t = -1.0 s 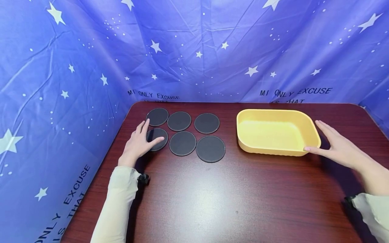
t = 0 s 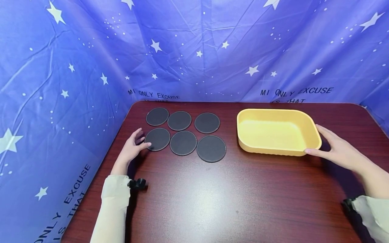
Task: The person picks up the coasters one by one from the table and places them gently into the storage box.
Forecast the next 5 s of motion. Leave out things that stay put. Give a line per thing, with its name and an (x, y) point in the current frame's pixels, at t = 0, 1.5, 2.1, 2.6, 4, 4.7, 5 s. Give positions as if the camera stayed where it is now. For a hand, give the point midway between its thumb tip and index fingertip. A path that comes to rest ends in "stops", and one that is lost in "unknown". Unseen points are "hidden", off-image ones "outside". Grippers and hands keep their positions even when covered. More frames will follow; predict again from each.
black round coaster: (157, 139) (160, 139) (160, 139) (160, 138) (160, 128) (181, 120) (190, 121)
left hand: (147, 135) (153, 137) (156, 139) (156, 137) (151, 126) (170, 119) (180, 119)

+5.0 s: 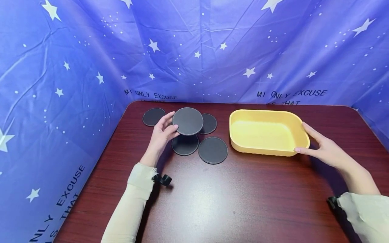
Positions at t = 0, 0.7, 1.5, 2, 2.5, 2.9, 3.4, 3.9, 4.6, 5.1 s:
black round coaster: (188, 122) (202, 122) (216, 122) (230, 124) (241, 126) (251, 127) (261, 127) (272, 132) (272, 139) (272, 139)
left hand: (178, 119) (191, 119) (206, 118) (220, 119) (233, 120) (243, 121) (254, 119) (267, 124) (270, 128) (265, 125)

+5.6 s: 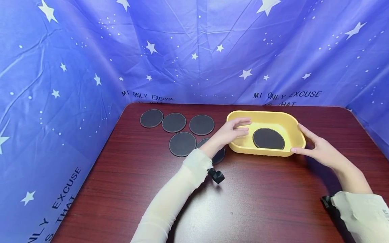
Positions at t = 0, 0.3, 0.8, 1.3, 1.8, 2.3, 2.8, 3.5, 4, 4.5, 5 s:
left hand: (253, 125) (247, 126) (228, 124) (202, 122) (187, 126) (180, 130) (179, 137) (181, 145) (182, 144) (174, 140) (171, 138)

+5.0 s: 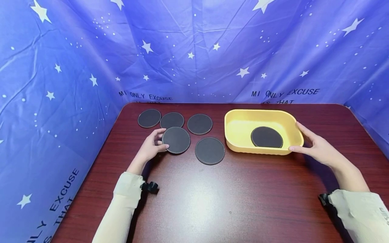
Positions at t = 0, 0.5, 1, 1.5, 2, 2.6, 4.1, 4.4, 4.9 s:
black round coaster: (176, 140) (176, 137) (180, 134) (188, 132) (197, 130) (207, 129) (241, 129) (248, 130) (255, 132)
left hand: (169, 138) (168, 135) (171, 132) (179, 130) (188, 128) (199, 127) (232, 124) (241, 123) (251, 124)

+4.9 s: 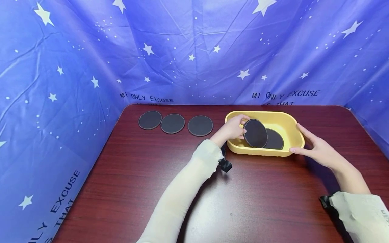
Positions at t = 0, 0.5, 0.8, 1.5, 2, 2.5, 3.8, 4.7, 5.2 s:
black round coaster: (255, 134) (264, 138) (267, 138) stops
left hand: (251, 125) (256, 132) (260, 130) (259, 117) (248, 116) (231, 121) (205, 141) (206, 149) (207, 152)

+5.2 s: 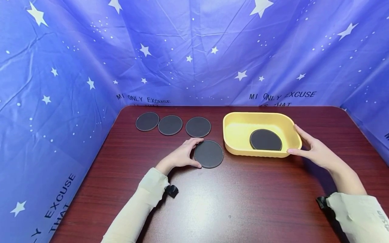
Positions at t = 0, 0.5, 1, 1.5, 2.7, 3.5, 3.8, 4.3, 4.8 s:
black round coaster: (208, 154) (209, 155) (207, 152) (206, 152) (205, 145) (214, 140) (218, 138) (225, 136) (233, 133)
left hand: (205, 153) (207, 155) (206, 151) (200, 147) (197, 141) (204, 135) (208, 134) (214, 131) (223, 129)

